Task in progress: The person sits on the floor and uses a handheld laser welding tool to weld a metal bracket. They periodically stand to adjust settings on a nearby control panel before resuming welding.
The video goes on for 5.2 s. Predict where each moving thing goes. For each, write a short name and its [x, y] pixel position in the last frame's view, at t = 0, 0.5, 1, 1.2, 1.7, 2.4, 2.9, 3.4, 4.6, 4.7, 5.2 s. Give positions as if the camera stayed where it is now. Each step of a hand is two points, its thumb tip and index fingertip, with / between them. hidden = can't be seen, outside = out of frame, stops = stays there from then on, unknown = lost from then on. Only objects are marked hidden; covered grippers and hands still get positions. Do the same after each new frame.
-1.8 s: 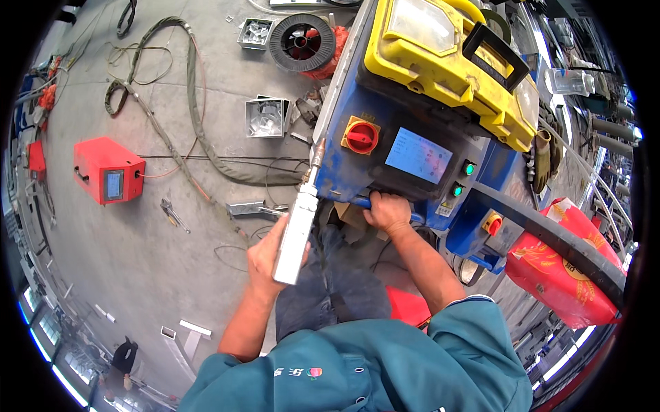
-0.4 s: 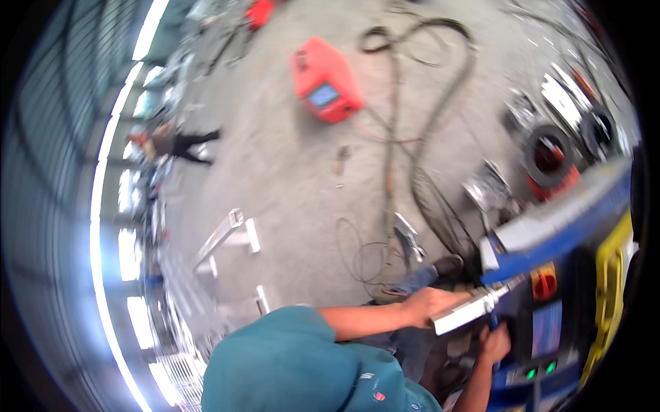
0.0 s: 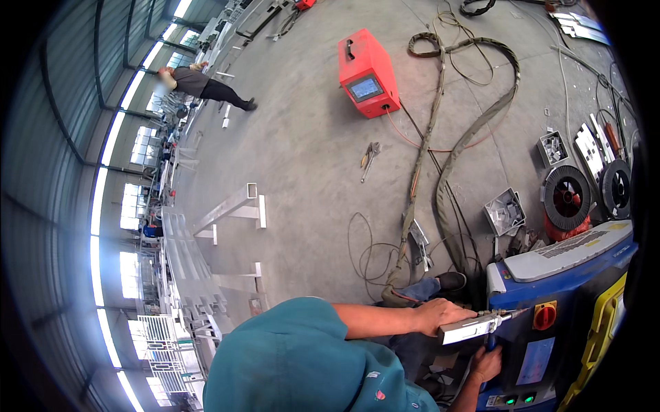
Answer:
silver handheld laser welding gun: [474, 328] [458, 339] [442, 336] [450, 319] [455, 311] [449, 320] [448, 323] stops
left hand: [447, 333]/[474, 311] [448, 338]/[467, 323] [436, 342]/[454, 324] [441, 333]/[458, 312] [448, 329]/[458, 309] [444, 335]/[457, 312] [443, 336]/[457, 314] [444, 336]/[458, 313] [444, 337]/[462, 316] stops
right hand: [484, 349]/[496, 349] [477, 347]/[486, 349] [477, 341]/[482, 345] [476, 337]/[483, 343] [485, 351]/[498, 351] [513, 374]/[524, 376] [509, 368]/[525, 369] stops

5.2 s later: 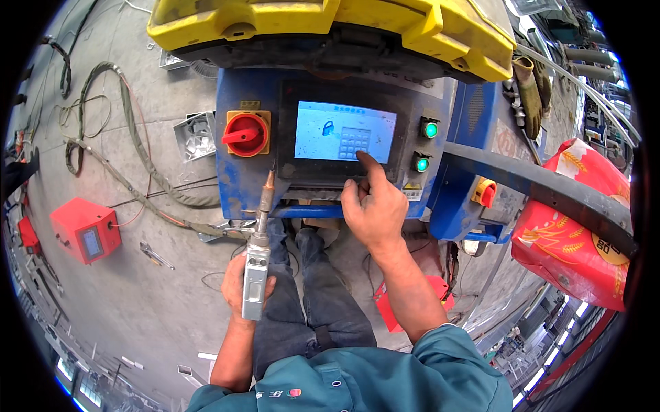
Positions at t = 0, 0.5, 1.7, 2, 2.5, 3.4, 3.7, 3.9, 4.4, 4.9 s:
silver handheld laser welding gun: [257, 272] [257, 271] [256, 270] [253, 268] [240, 281] [248, 283] [252, 284] [254, 285] [254, 286] [242, 291]
left hand: [275, 277]/[247, 254] [276, 276]/[247, 253] [276, 276]/[247, 253] [274, 275]/[245, 253] [266, 287]/[240, 267] [260, 319]/[237, 295] [261, 316]/[237, 293] [262, 316]/[240, 294] [264, 316]/[242, 294] [259, 319]/[234, 296]
right hand: [353, 183]/[360, 153] [344, 179]/[351, 147] [357, 187]/[364, 160] [357, 193]/[365, 171] [270, 293]/[260, 253] [246, 350]/[237, 336] [247, 350]/[237, 336] [247, 349]/[237, 336] [249, 349]/[242, 338] [304, 257]/[308, 228]

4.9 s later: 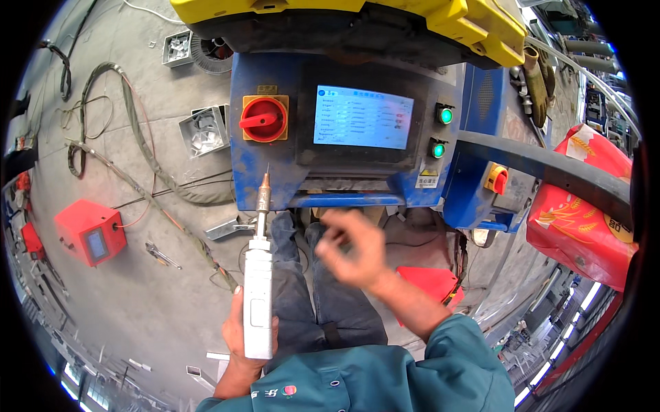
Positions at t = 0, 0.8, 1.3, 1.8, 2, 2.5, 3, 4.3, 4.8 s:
right hand: [323, 247]/[327, 217] [372, 146]/[379, 114] [397, 164]/[402, 138] [397, 162]/[407, 134] [399, 158]/[411, 130] [398, 159]/[407, 132] [389, 167]/[396, 138] [391, 166]/[395, 130] [401, 167]/[406, 133]

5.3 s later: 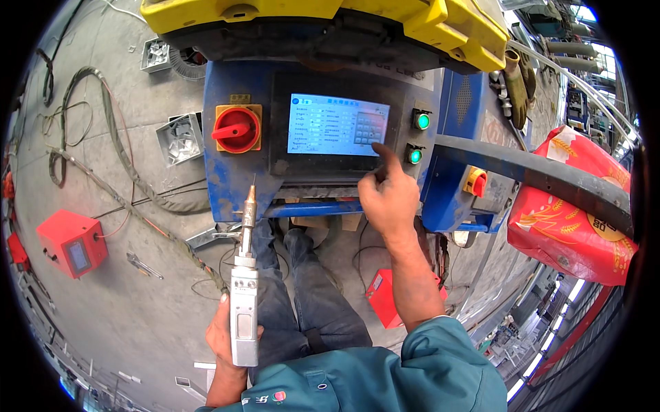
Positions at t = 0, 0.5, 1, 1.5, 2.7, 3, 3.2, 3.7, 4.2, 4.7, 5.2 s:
silver handheld laser welding gun: [244, 299] [243, 299] [240, 303] [256, 290] [257, 289] [257, 288] [258, 288] [173, 272] [202, 265] [205, 269] [203, 289]
left hand: [260, 322]/[223, 295] [263, 324]/[223, 296] [265, 331]/[222, 299] [262, 318]/[231, 294] [264, 317]/[230, 291] [262, 317]/[230, 290] [262, 316]/[230, 290] [207, 304]/[184, 286] [214, 307]/[183, 277] [215, 304]/[179, 273] [222, 326]/[184, 298]
right hand: [374, 176]/[377, 145] [376, 179]/[382, 150] [265, 327]/[248, 292] [243, 345]/[229, 333] [242, 339]/[229, 327] [242, 338]/[229, 326] [243, 338]/[230, 326] [214, 340]/[205, 327] [204, 350]/[199, 335] [208, 348]/[202, 335] [213, 353]/[208, 342]

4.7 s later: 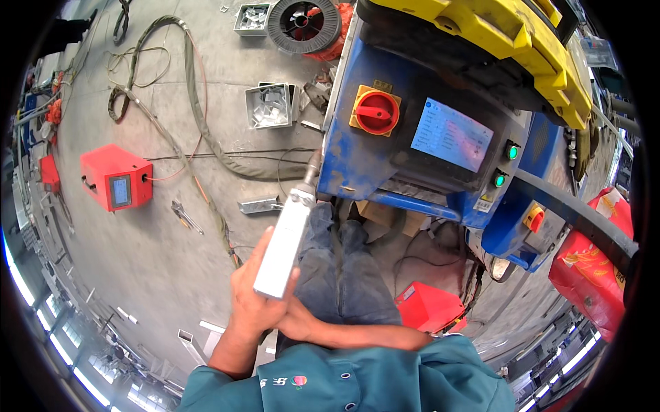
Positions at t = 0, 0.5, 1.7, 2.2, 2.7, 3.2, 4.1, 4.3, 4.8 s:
silver handheld laser welding gun: [289, 234] [277, 254] [353, 282] [358, 285] [358, 278] [306, 281] [308, 268] [354, 288] [330, 282]
left hand: [295, 270]/[270, 231] [293, 293]/[265, 257] [327, 304]/[326, 265] [340, 301]/[337, 262] [336, 304]/[338, 261] [312, 307]/[293, 279] [313, 295]/[295, 266] [327, 301]/[319, 267] [319, 306]/[309, 275]
right hand: [259, 313]/[254, 299] [259, 319]/[256, 306] [279, 325]/[273, 316] [287, 330]/[279, 317] [291, 337]/[282, 321] [279, 325]/[275, 307] [278, 316]/[276, 315] [283, 319]/[279, 315] [272, 333]/[264, 320]

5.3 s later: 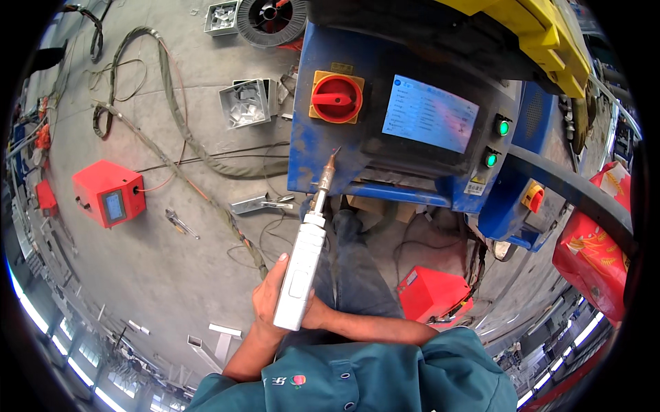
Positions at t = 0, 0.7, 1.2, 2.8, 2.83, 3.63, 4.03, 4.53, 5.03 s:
silver handheld laser welding gun: [304, 263] [311, 263] [268, 255] [251, 208] stops
left hand: [310, 287]/[282, 259] [318, 279]/[293, 253] [295, 255]/[283, 240] [284, 216]/[270, 198] [285, 216]/[273, 200] [285, 220]/[270, 199] [282, 222]/[264, 197] [287, 216]/[279, 206] [284, 220]/[277, 209]
right hand: [283, 309]/[274, 305] [287, 303]/[280, 290] [377, 232]/[388, 203] [434, 163]/[449, 142] [434, 162]/[448, 142] [434, 161]/[444, 142] [444, 166]/[459, 149] [449, 163]/[463, 146] [450, 166]/[462, 148]

